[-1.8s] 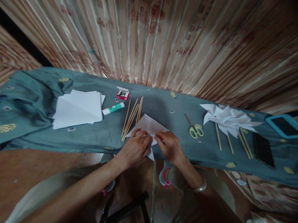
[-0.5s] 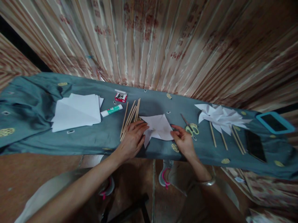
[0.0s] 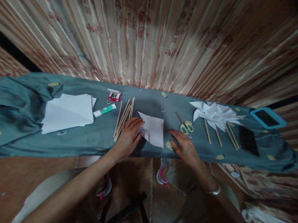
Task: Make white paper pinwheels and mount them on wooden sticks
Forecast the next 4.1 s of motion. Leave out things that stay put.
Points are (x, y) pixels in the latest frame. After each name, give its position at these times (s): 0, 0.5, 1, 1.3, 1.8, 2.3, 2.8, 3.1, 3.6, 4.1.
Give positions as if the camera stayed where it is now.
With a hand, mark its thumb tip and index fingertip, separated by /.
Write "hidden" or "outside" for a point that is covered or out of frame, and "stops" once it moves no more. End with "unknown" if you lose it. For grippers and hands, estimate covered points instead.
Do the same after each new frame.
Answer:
left hand: (141, 132)/(146, 123) (141, 132)/(148, 126) (140, 133)/(147, 129) (140, 133)/(147, 129) (139, 133)/(145, 128) (144, 141)/(147, 129) (141, 136)/(145, 126) (141, 136)/(145, 126) (142, 135)/(145, 127) (143, 136)/(147, 127)
right hand: (171, 140)/(167, 134) (158, 148)/(152, 141) (153, 150)/(149, 142) (151, 152)/(147, 142) (153, 141)/(148, 141) (153, 140)/(150, 137) (151, 135)/(150, 131) (150, 132)/(150, 129) stops

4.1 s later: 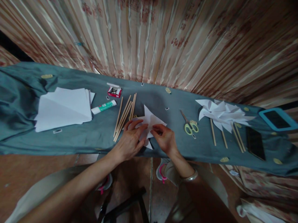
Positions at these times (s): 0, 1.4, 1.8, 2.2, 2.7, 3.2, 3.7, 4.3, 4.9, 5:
white paper pinwheel: (150, 125) (150, 125) (150, 126) (149, 127) (149, 131) (151, 134) (150, 135) (145, 133) (146, 131) (146, 131)
left hand: (145, 137)/(149, 127) (146, 133)/(150, 128) (144, 131)/(149, 122) (142, 132)/(146, 121) (142, 139)/(146, 128) (144, 117)/(148, 112) (141, 138)/(141, 123) (134, 125)/(136, 113) (136, 136)/(147, 127) (136, 136)/(147, 126)
right hand: (152, 131)/(151, 127) (161, 130)/(154, 122) (160, 122)/(159, 116) (161, 122)/(160, 116) (162, 132)/(158, 124) (168, 150)/(164, 139) (166, 153)/(160, 139) (158, 154)/(154, 143) (153, 149)/(149, 145) (153, 146)/(148, 144)

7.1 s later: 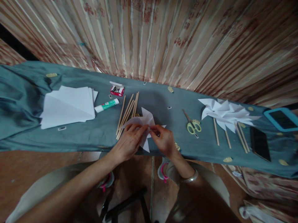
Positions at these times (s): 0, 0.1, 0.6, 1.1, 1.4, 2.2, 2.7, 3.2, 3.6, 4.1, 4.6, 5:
left hand: (139, 136)/(148, 127) (139, 137)/(148, 127) (140, 137)/(148, 127) (143, 131)/(147, 122) (143, 130)/(147, 120) (145, 132)/(150, 121) (128, 121)/(134, 107) (123, 116)/(126, 101) (122, 116)/(125, 100) (122, 116)/(124, 102) (120, 118)/(123, 102) (119, 118)/(122, 101)
right hand: (150, 131)/(148, 129) (150, 131)/(149, 129) (150, 131)/(149, 129) (152, 132)/(148, 131) (150, 136)/(145, 132) (149, 136)/(145, 132) (149, 136)/(145, 130) (148, 136)/(145, 130) stops

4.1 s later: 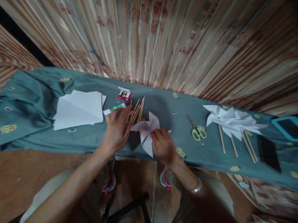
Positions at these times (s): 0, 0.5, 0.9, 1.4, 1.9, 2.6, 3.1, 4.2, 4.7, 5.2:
white paper pinwheel: (149, 132) (150, 131) (150, 131) (150, 131) (150, 131) (147, 131) (152, 126) stops
left hand: (130, 120)/(133, 106) (129, 122)/(132, 106) (128, 122)/(131, 106) (127, 123)/(131, 107) (133, 123)/(136, 109) (142, 144)/(143, 129) (143, 133)/(145, 119) unknown
right hand: (153, 139)/(150, 136) (154, 139)/(150, 134) (153, 138)/(150, 134) (152, 138)/(149, 137) (160, 137)/(154, 131) (173, 137)/(166, 129) (173, 139)/(167, 135) (169, 130)/(166, 122) (184, 136)/(181, 128) (189, 134)/(185, 131)

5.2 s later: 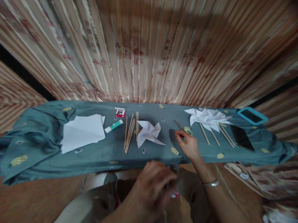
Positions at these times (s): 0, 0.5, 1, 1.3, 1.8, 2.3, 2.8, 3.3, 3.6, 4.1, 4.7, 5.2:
small metal thumbtack: hidden hidden hidden hidden hidden hidden (119, 112) (140, 131) (145, 131) (153, 141) (165, 135) (162, 134)
left hand: (170, 194)/(175, 187) (129, 142)/(134, 140) (132, 136)/(135, 135) (132, 135)/(138, 133) (133, 137)/(137, 134) (130, 139)/(135, 135) (127, 135)/(131, 130) (140, 133)/(140, 130) (145, 132)/(146, 131) (153, 142)/(153, 140) (140, 130)/(138, 125) (146, 132)/(142, 122)
right hand: (176, 134)/(174, 133) (179, 130)/(176, 129) (186, 126)/(183, 125) (178, 128)/(175, 127) (125, 115)/(124, 118) (119, 113)/(120, 113) (120, 113)/(121, 117) (139, 129)/(139, 133) (145, 129)/(145, 135) (155, 141)/(152, 143) (165, 131)/(164, 133) (162, 133)/(162, 134)

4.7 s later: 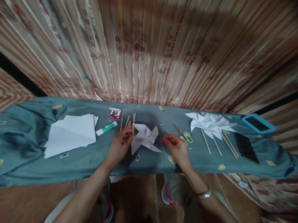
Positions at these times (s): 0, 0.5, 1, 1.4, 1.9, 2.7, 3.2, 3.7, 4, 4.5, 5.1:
small metal thumbtack: (162, 142) (159, 140) (159, 139) (158, 138) (155, 141) (150, 142) stops
left hand: (135, 136)/(134, 128) (142, 137)/(139, 125) (145, 136)/(139, 120) (148, 140)/(143, 131) (147, 140)/(145, 134) (150, 142)/(145, 129) stops
right hand: (162, 137)/(162, 140) (159, 139)/(160, 140) (159, 139)/(159, 140) (158, 138)/(159, 140) (156, 141)/(156, 142) (152, 143)/(150, 144) stops

